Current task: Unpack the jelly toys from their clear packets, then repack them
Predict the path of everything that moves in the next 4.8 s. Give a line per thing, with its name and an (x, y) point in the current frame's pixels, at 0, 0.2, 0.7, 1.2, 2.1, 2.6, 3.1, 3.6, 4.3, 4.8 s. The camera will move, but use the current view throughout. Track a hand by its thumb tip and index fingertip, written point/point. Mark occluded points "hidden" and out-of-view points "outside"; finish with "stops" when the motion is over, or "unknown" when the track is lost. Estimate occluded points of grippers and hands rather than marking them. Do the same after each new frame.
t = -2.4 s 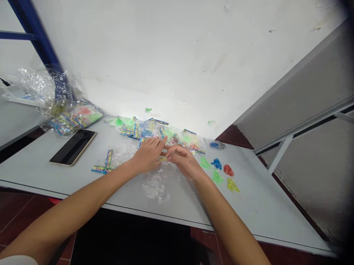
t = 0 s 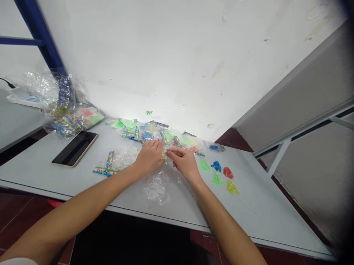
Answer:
clear packet with blue header: (159, 152) (160, 154) (165, 151) (161, 163) (159, 160) (159, 161) (159, 159) (156, 159) (161, 162) (159, 161)
left hand: (162, 157)/(164, 142) (163, 157)/(166, 142) (173, 162)/(167, 140) (169, 148)/(167, 153) (169, 146)/(164, 152) (169, 146)/(168, 151) (165, 143)/(165, 148) (164, 141)/(162, 149) (165, 144)/(166, 147) (160, 136)/(166, 145)
right hand: (167, 151)/(167, 152) (165, 152)/(163, 157) (177, 145)/(171, 147) (176, 149)/(174, 143) (171, 150)/(169, 146) (170, 150)/(170, 152) (168, 151)/(170, 147) (173, 148)/(172, 144) (172, 148)/(170, 145) (172, 151)/(164, 151)

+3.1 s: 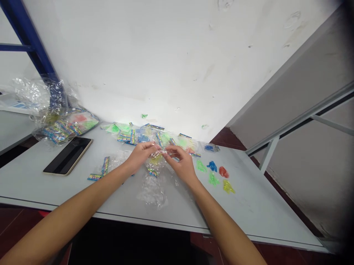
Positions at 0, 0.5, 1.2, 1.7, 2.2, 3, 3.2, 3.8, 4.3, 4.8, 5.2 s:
yellow jelly toy: (156, 158) (154, 159) (158, 161) (156, 161) (155, 160) (159, 161) (158, 160) (160, 160) (160, 160) (180, 136) (180, 136)
clear packet with blue header: (155, 162) (152, 162) (157, 166) (155, 165) (155, 163) (158, 163) (155, 163) (158, 162) (159, 164) (179, 136) (179, 136)
left hand: (161, 146)/(161, 151) (159, 144)/(157, 152) (160, 146)/(162, 149) (155, 139)/(161, 148) (160, 145)/(162, 147) (162, 150)/(160, 152) (161, 151)/(160, 150) (155, 141)/(155, 144) (151, 139)/(151, 142) (140, 135)/(138, 133) (141, 137)/(141, 136)
right hand: (164, 154)/(166, 150) (169, 151)/(168, 146) (168, 151)/(165, 147) (167, 154)/(160, 154) (164, 153)/(164, 143) (164, 152)/(165, 157) (165, 152)/(164, 155) (169, 153)/(166, 152) (176, 151)/(170, 152) (173, 148)/(174, 144) (172, 149)/(177, 141)

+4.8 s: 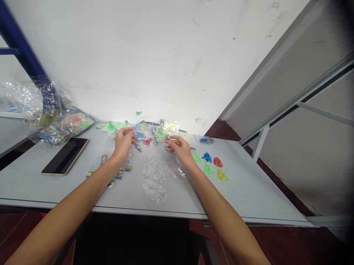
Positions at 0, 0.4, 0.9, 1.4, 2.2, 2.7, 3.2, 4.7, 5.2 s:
green jelly toy: (196, 158) (196, 158) (196, 158) (196, 158) (196, 158) (198, 157) (188, 145) (156, 151) (156, 151)
clear plastic wrapper: (153, 169) (153, 169) (153, 169) (153, 169) (153, 169) (154, 172) (152, 147) (157, 150) (157, 150)
left hand: (135, 131)/(133, 130) (137, 133)/(136, 132) (115, 137)/(112, 137) (109, 156)/(110, 148) (151, 178)/(148, 171) (154, 166)/(149, 168) (155, 137)/(148, 137) (154, 141)/(158, 143) (155, 142)/(158, 143)
right hand: (168, 142)/(169, 138) (167, 143)/(172, 135) (197, 149)/(192, 147) (197, 157)/(194, 155) (199, 158)/(194, 156) (199, 154)/(200, 154) (191, 140)/(191, 141) (161, 148)/(163, 148) (160, 147)/(162, 147)

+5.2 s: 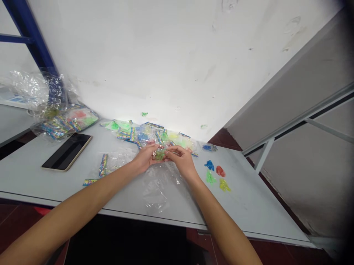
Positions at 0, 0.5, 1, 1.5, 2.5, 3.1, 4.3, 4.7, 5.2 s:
clear plastic wrapper: (159, 153) (161, 153) (164, 151) (164, 155) (159, 154) (159, 155) (163, 158) stops
left hand: (160, 145)/(162, 147) (163, 144)/(165, 147) (166, 150)/(164, 151) (165, 149)/(168, 152) (162, 149)/(164, 150) (160, 147)/(164, 149) (167, 149)/(165, 152) stops
right hand: (165, 151)/(167, 151) (168, 151)/(170, 152) (169, 150)/(173, 144) (174, 145)/(172, 143) (168, 156)/(165, 158) (168, 155)/(163, 153) (166, 151)/(166, 154) stops

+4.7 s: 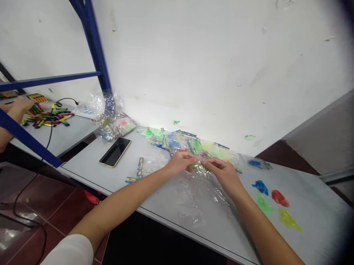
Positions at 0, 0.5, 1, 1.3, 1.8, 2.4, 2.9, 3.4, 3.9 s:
green jelly toy: (199, 168) (199, 168) (196, 165) (195, 162) (194, 173) (201, 166) (198, 170) (198, 171) (204, 177)
clear plastic wrapper: (199, 168) (199, 168) (196, 166) (195, 162) (194, 173) (201, 166) (198, 170) (197, 171) (204, 177)
clear packet with blue header: (149, 166) (149, 166) (149, 166) (149, 166) (149, 166) (149, 166) (148, 165) (145, 165) (188, 172)
left hand: (201, 159)/(197, 162) (200, 159)/(198, 161) (198, 157)/(197, 160) (196, 156)/(194, 158) (172, 143)/(172, 145) (140, 170)/(139, 168) (145, 166)/(143, 155) (142, 158)/(138, 159) (194, 160)/(187, 162)
right hand: (202, 161)/(202, 165) (201, 161)/(201, 164) (203, 160)/(205, 169) (205, 161)/(204, 165) (202, 170)/(204, 176) (206, 161)/(212, 164) (203, 163)/(206, 166) (201, 165)/(204, 166) (202, 166)/(204, 170)

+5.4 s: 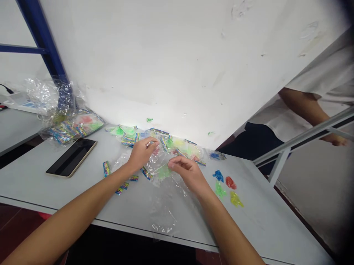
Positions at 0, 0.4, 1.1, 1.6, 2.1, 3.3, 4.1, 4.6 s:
green jelly toy: (164, 172) (162, 174) (161, 173) (160, 176) (161, 179) (167, 174) (172, 173) (181, 158)
clear plastic wrapper: (164, 172) (162, 174) (161, 173) (160, 176) (161, 179) (168, 173) (172, 172) (180, 158)
clear packet with blue header: (153, 162) (153, 171) (153, 174) (152, 178) (150, 178) (155, 166) (163, 163) (161, 158)
left hand: (158, 142)/(159, 146) (164, 148)/(162, 156) (165, 149)/(159, 160) (167, 155)/(160, 163) (168, 157)/(164, 164) (164, 149)/(152, 157) (164, 166)/(174, 150) (159, 160)/(163, 149)
right hand: (169, 163)/(169, 165) (168, 165)/(167, 165) (165, 168)/(163, 167) (164, 168)/(162, 168) (164, 168)/(163, 171) (175, 163)/(173, 166) (177, 162)/(181, 166) (188, 149)/(189, 153)

